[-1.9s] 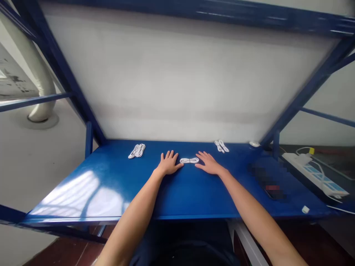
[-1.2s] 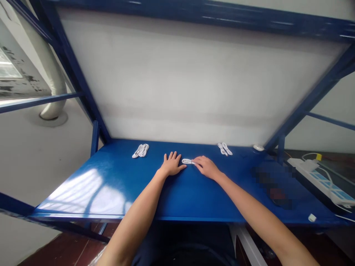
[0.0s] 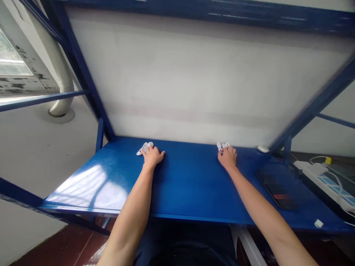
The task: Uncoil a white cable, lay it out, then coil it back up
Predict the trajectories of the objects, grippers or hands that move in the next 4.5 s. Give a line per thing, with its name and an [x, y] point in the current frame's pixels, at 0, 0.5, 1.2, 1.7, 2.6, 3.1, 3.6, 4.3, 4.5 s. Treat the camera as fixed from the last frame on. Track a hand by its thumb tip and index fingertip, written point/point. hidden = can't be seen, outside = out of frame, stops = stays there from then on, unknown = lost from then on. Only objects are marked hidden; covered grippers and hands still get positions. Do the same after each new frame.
white cable: [149, 146] [151, 147] [156, 146] [157, 147] [193, 159] [195, 160] [192, 159] [184, 161] [180, 164]
left hand: [164, 151]/[157, 150] [167, 152]/[160, 149] [162, 152]/[160, 147] [162, 151]/[158, 148] [188, 165]/[193, 161] [190, 162]/[189, 163] [176, 160]/[177, 160] [140, 168]/[139, 171] [130, 171]/[128, 173]
right hand: [220, 151]/[221, 152] [220, 152]/[220, 152] [220, 152]/[220, 153] [220, 152]/[220, 153] [195, 161]/[195, 159] [201, 162]/[198, 158] [207, 160]/[205, 162] [231, 165]/[230, 165] [233, 165]/[232, 165]

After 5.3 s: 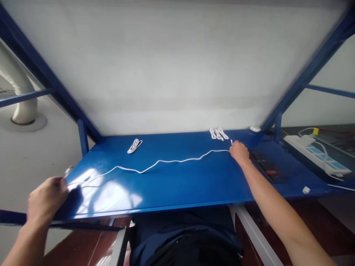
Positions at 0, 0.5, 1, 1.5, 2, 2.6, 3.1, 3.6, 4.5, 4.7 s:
white cable: [155, 163] [177, 153] [179, 155] [183, 155] [176, 149] [175, 150] [176, 151] [176, 151] [179, 154] [180, 155]
right hand: [233, 147]/[233, 146] [226, 149]/[225, 147] [220, 151]/[218, 149] [215, 154]/[212, 153] [212, 155]/[210, 154] [211, 155]/[206, 155] [215, 155]/[209, 156] [211, 162]/[212, 163] [208, 152]/[207, 155] [208, 152]/[208, 156]

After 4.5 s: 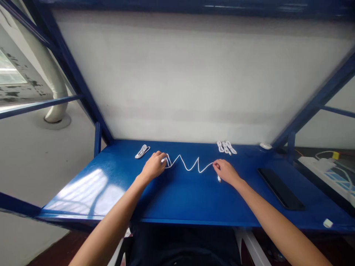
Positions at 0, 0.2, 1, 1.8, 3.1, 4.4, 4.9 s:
left hand: [167, 161]/[170, 159] [164, 169]/[164, 171] unknown

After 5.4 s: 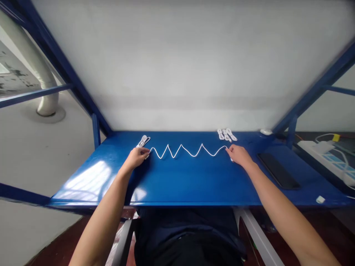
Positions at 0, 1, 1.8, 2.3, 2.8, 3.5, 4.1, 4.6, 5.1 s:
white cable: [187, 151] [191, 157] [191, 156] [189, 149] [191, 153] [195, 152] stops
left hand: [150, 153]/[150, 152] [188, 155]/[189, 155] [194, 161]/[192, 155] [189, 147]/[191, 145] [196, 159]/[195, 145] [194, 154]/[197, 149] [193, 151]/[196, 147] [191, 149]/[192, 154] [196, 154]/[192, 157]
right hand: [226, 149]/[229, 153] [192, 153]/[194, 157] [194, 153]/[190, 152] [192, 146]/[191, 150] [191, 147]/[192, 153] [195, 150]/[196, 153] [194, 148]/[195, 150] [194, 141]/[191, 154] [191, 146]/[198, 157]

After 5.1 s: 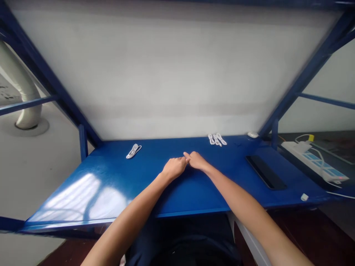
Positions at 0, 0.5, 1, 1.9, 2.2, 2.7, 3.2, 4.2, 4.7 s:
white cable: [186, 159] [190, 162] [189, 161] [184, 155] [184, 155] [185, 155] [187, 155] [184, 153] [183, 152]
left hand: [188, 160]/[184, 164] [190, 165]/[186, 166] [189, 164]/[186, 165] [185, 155]/[185, 164] [185, 156]/[185, 164] [186, 154]/[187, 162] [187, 154]/[185, 159] [186, 152]/[184, 158] [184, 155]/[185, 156]
right hand: [183, 152]/[190, 163] [201, 148]/[203, 156] [235, 145]/[236, 144] [241, 138]/[241, 139] [230, 138]/[229, 137] [186, 155]/[184, 155] [189, 154]/[190, 151] [188, 156]/[185, 159] [185, 154]/[186, 155]

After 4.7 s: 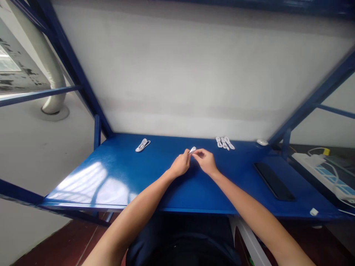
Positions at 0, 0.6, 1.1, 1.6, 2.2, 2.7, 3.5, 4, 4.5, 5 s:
right hand: [193, 154]/[194, 154] [194, 155]/[191, 157] [192, 151]/[192, 163] [190, 157]/[195, 164] [195, 157]/[198, 163] [193, 156]/[192, 157] stops

